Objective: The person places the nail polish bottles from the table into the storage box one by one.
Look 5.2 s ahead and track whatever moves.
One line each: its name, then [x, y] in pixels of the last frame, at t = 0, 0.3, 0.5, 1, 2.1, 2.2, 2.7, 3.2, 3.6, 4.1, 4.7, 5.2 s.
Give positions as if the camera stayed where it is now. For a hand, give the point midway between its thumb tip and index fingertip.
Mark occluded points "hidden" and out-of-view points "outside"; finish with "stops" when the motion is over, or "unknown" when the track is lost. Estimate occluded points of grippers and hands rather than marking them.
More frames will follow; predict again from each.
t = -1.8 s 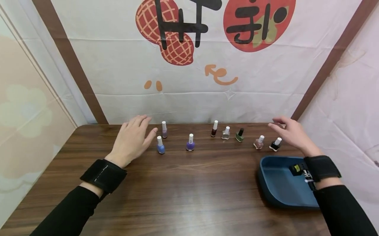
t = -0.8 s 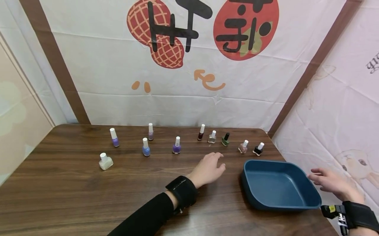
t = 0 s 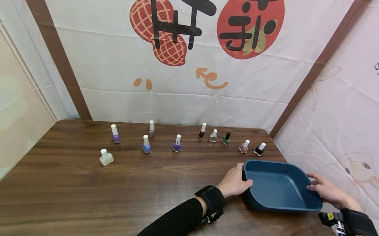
dark blue plastic storage box: [281, 186] [277, 186] [271, 185] [256, 183] [205, 175] [201, 175] [181, 181] [177, 186] stops
left hand: [240, 171] [236, 170] [231, 169] [216, 165] [166, 159] [160, 160] [139, 165] [135, 171] stops
right hand: [298, 181] [294, 179] [290, 178] [273, 173] [224, 162] [220, 161] [203, 164] [201, 168] [201, 168] [201, 169] [200, 164] [190, 149]

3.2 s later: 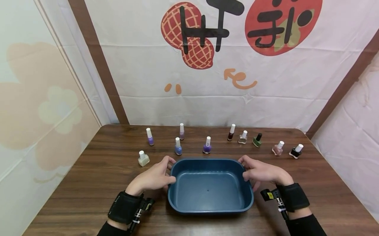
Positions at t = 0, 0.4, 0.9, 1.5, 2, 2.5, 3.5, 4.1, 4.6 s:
right hand: [232, 169] [233, 170] [233, 170] [231, 166] [220, 150] [203, 139] [198, 143] stops

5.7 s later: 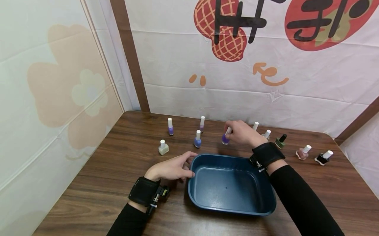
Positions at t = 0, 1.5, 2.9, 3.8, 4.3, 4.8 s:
deep purple nail polish bottle with white cap: [227, 136] [213, 140] [201, 164] stops
right hand: [217, 133] [205, 139] [192, 162] [190, 165] stops

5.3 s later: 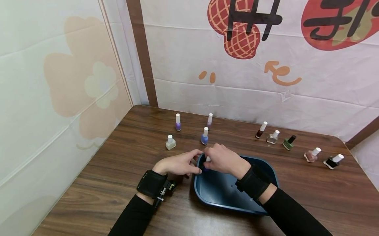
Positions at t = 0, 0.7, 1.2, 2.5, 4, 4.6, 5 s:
right hand: [198, 162] [199, 160] [202, 156] [253, 132] [284, 138] stops

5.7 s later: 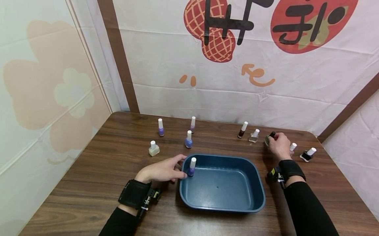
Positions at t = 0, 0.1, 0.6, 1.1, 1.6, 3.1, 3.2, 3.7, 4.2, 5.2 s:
green nail polish bottle with black cap: [269, 138] [269, 138] [271, 131] [267, 124] [258, 120] [231, 129] [229, 130] [221, 137] [214, 146] [207, 156]
right hand: [264, 136] [264, 135] [264, 130] [260, 123] [252, 119] [226, 128] [224, 130] [215, 137] [208, 144] [200, 155]

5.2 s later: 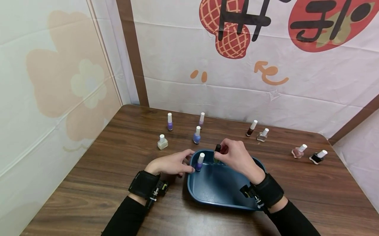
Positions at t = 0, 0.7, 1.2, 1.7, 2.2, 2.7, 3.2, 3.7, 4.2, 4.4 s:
green nail polish bottle with black cap: [217, 154] [213, 160] [213, 161] [212, 162] [212, 163] stops
right hand: [209, 153] [206, 157] [205, 160] [204, 162] [203, 162] [203, 164] [203, 165] [203, 165] [209, 159] [212, 155]

